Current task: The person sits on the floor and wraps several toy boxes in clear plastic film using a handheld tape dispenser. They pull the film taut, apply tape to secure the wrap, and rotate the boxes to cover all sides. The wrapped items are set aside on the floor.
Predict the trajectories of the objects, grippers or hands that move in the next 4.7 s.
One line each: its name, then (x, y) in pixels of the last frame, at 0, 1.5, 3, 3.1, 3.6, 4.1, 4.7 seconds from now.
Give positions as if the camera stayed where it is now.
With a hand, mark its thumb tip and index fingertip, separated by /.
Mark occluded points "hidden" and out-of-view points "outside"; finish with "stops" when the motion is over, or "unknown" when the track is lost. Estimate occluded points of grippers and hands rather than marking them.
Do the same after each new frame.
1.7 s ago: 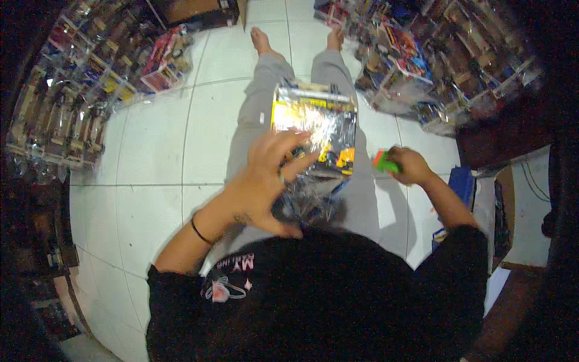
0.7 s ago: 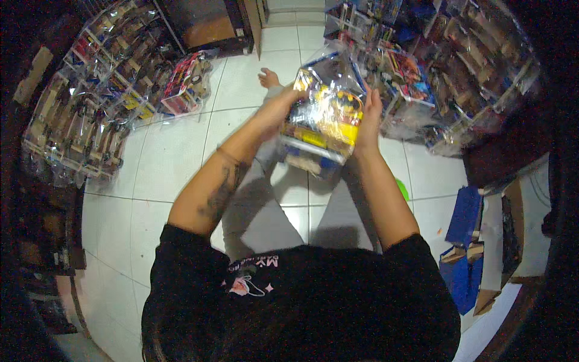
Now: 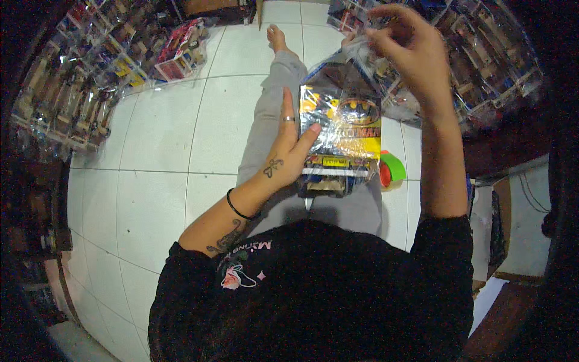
plastic-wrapped Batman toy box: (340, 127) (341, 120) (347, 146) (352, 149) (356, 150) (340, 129) (336, 128)
green and orange tape dispenser: (391, 170) (391, 170) (349, 76) (293, 94) (325, 91) (429, 146) (381, 156)
left hand: (317, 124)/(286, 90) (332, 159)/(335, 89) (339, 158)/(351, 126) (337, 160)/(348, 128) (330, 177)/(339, 156) (330, 169)/(340, 141) (340, 186)/(354, 151)
right hand: (365, 35)/(370, 17) (358, 140)/(373, 91) (382, 75)/(363, 35) (314, 105)/(289, 73) (359, 105)/(319, 82) (446, 179)/(434, 148) (388, 165)/(387, 153)

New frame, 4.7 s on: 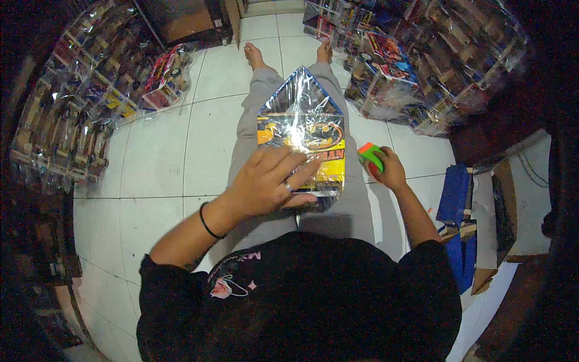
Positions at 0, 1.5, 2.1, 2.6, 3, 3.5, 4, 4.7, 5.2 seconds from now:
plastic-wrapped Batman toy box: (302, 142) (275, 154) (257, 151) (255, 155) (254, 157) (245, 159) stops
green and orange tape dispenser: (371, 158) (384, 176) stops
left hand: (314, 198)/(322, 162) (329, 194)/(335, 159) (243, 143)/(238, 141) (236, 155)/(228, 154) (234, 163)/(226, 161) (231, 125)/(239, 129) (237, 129)/(237, 128) (242, 126)/(242, 121) (237, 135)/(230, 133)
right hand: (378, 167)/(376, 154) (279, 109)/(275, 115) (234, 97)/(233, 89) (260, 118)/(255, 104) (266, 126)/(268, 117) (254, 111)/(249, 101) (250, 116)/(254, 110) (257, 124)/(249, 114) (257, 126)/(254, 118)

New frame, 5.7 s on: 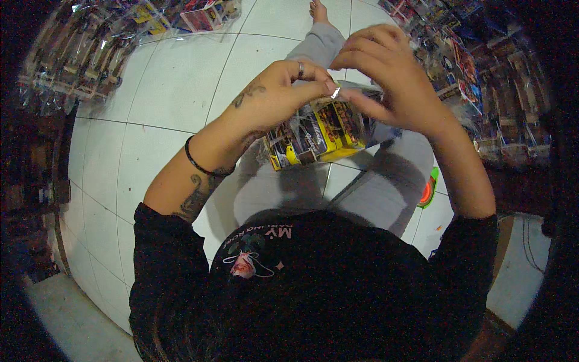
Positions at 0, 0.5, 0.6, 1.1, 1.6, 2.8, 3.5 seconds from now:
plastic-wrapped Batman toy box: (326, 130) (330, 131) (330, 130) (320, 128) (320, 132) (331, 136) (338, 126)
left hand: (330, 91)/(329, 95) (333, 110)/(324, 100) (329, 109)/(321, 99) (288, 92)/(275, 80) (329, 97)/(327, 104) (327, 107)/(326, 100) (329, 112)/(322, 108)
right hand: (346, 89)/(350, 77) (355, 100)/(354, 88) (364, 98)/(364, 84) (355, 108)/(356, 94) (355, 108)/(347, 92) (353, 114)/(348, 97) (372, 103)/(371, 90)

